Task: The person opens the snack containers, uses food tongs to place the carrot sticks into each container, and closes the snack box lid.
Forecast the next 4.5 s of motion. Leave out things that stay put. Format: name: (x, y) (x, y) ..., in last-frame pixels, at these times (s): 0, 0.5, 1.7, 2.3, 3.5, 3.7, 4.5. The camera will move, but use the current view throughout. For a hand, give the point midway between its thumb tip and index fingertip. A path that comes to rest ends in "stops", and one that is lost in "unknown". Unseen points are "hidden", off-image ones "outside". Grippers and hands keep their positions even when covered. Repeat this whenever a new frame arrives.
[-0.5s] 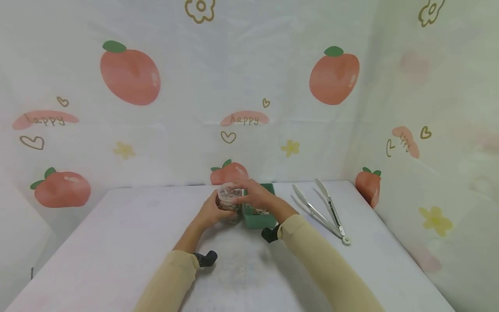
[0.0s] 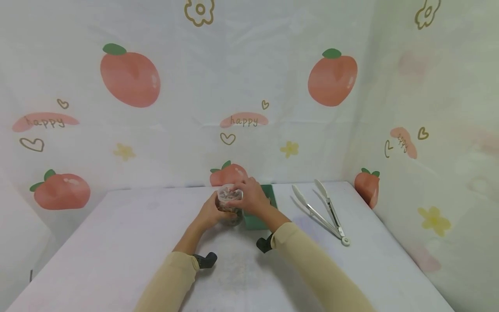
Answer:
right hand: (225, 200) (226, 197) (224, 199) (220, 197) (224, 199) (224, 198) (249, 191)

